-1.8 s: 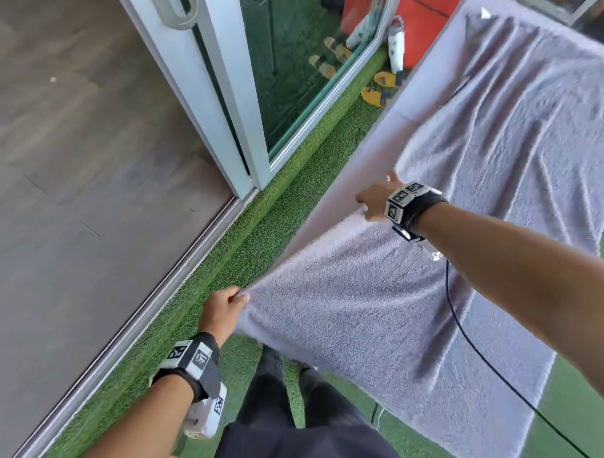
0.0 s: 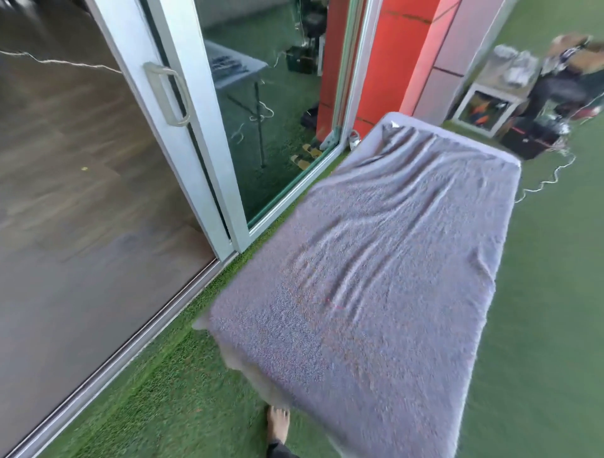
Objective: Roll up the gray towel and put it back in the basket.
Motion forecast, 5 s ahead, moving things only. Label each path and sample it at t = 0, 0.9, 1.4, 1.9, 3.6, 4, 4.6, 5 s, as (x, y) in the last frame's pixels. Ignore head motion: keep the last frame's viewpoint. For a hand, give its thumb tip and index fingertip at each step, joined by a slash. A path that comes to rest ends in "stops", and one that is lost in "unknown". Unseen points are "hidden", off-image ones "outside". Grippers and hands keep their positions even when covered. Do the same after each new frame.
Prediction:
gray towel: (377, 269) (377, 269) (377, 269) (377, 269) (377, 269) (377, 269) (408, 207) (425, 168)

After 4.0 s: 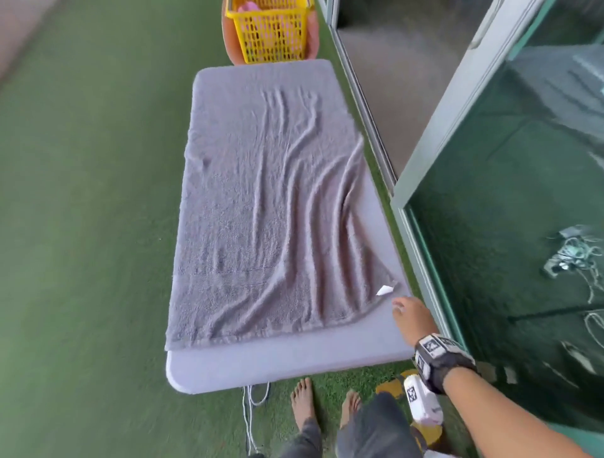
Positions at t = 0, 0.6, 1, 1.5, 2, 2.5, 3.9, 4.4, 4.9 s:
gray towel: (274, 189) (283, 177) (285, 180) (280, 177) (281, 179) (282, 183) (285, 187) stops

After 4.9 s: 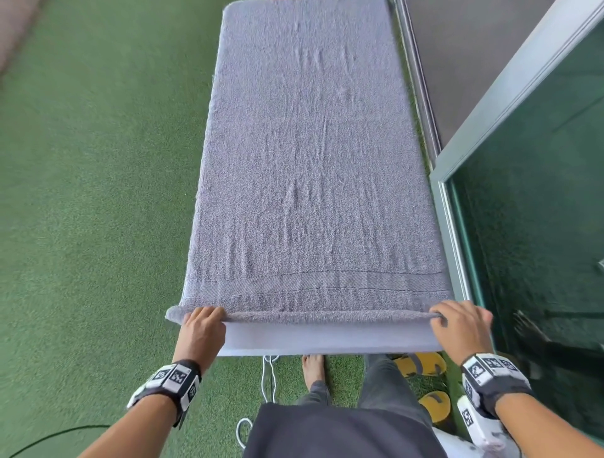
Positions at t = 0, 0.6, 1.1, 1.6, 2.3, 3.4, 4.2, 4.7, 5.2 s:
gray towel: (316, 151) (316, 152) (314, 152) (312, 156) (314, 156) (314, 155) (314, 183) (315, 177) (317, 174)
left hand: (215, 324)/(223, 326) (214, 336)/(223, 315) (208, 316)/(213, 303) (216, 313)/(222, 318) (214, 310)/(220, 314) (206, 313)/(220, 298) (216, 350)/(223, 352) (214, 349)/(224, 322) (209, 313)/(219, 299)
right hand: (440, 322)/(432, 319) (431, 328)/(423, 313) (437, 314)/(432, 310) (432, 320)/(426, 319) (428, 308)/(421, 310) (429, 309)/(419, 300) (428, 352)/(421, 341) (427, 351)/(423, 330) (430, 310)/(423, 301)

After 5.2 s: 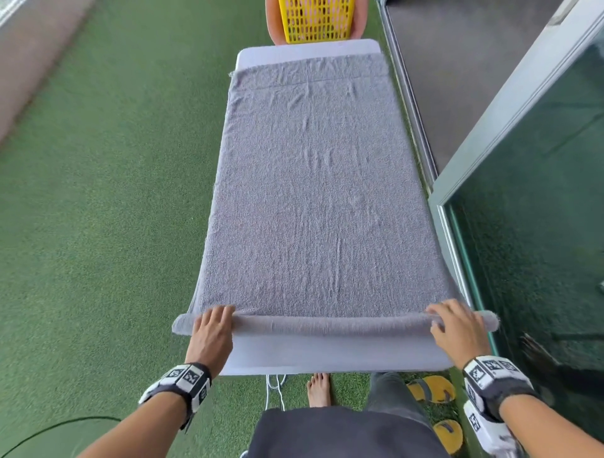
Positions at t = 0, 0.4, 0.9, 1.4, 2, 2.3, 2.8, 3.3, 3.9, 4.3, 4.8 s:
gray towel: (323, 198) (321, 196) (322, 202) (322, 206) (324, 220) (323, 215) (322, 224) (323, 230) (322, 224) (320, 247) (321, 249)
left hand: (220, 331)/(230, 317) (226, 342)/(236, 323) (243, 353)/(240, 323) (245, 357)/(245, 325) (251, 351)/(248, 335) (255, 350)/(252, 321) (246, 354)/(248, 327) (248, 350)/(254, 327) (249, 328)/(257, 311) (238, 356)/(245, 339) (260, 337)/(242, 309)
right hand: (435, 328)/(429, 319) (428, 334)/(420, 315) (425, 353)/(423, 324) (428, 356)/(419, 322) (427, 351)/(421, 332) (419, 347)/(418, 315) (423, 351)/(417, 328) (428, 350)/(419, 326) (421, 330)/(414, 309) (415, 340)/(402, 319) (411, 341)/(417, 308)

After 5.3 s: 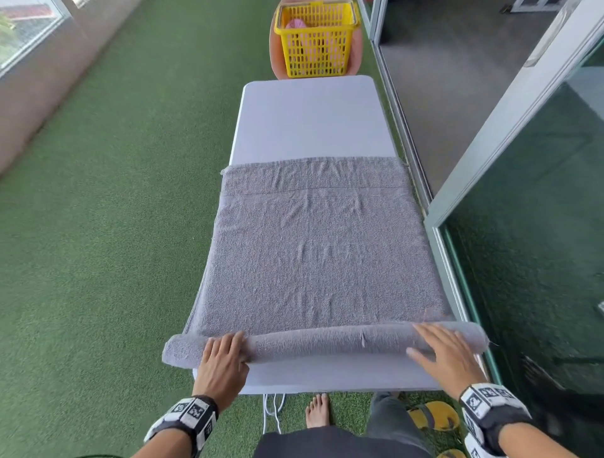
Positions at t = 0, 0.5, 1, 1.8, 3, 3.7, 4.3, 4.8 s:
gray towel: (321, 274) (322, 275) (323, 277) (326, 279) (327, 315) (329, 307) (331, 289) (333, 283)
left hand: (244, 369)/(243, 345) (253, 362)/(244, 331) (247, 370)/(241, 333) (241, 315)/(240, 296) (249, 350)/(247, 339) (253, 319)/(246, 296) (251, 311)/(243, 278) (308, 329)/(298, 334)
right hand: (412, 351)/(413, 323) (409, 359)/(410, 328) (406, 353)/(405, 321) (411, 320)/(407, 298) (412, 344)/(404, 321) (408, 314)/(408, 292) (402, 300)/(410, 271) (362, 331)/(380, 334)

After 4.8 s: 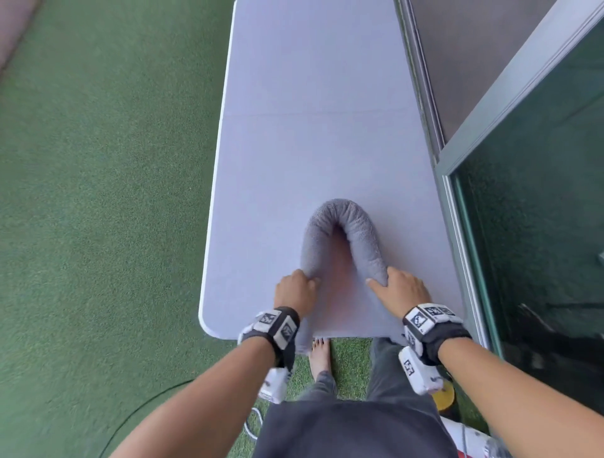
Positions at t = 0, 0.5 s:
gray towel: (340, 231) (348, 267)
left hand: (314, 278)/(303, 283) (325, 362)/(337, 338)
right hand: (369, 280)/(388, 283) (333, 306)/(373, 263)

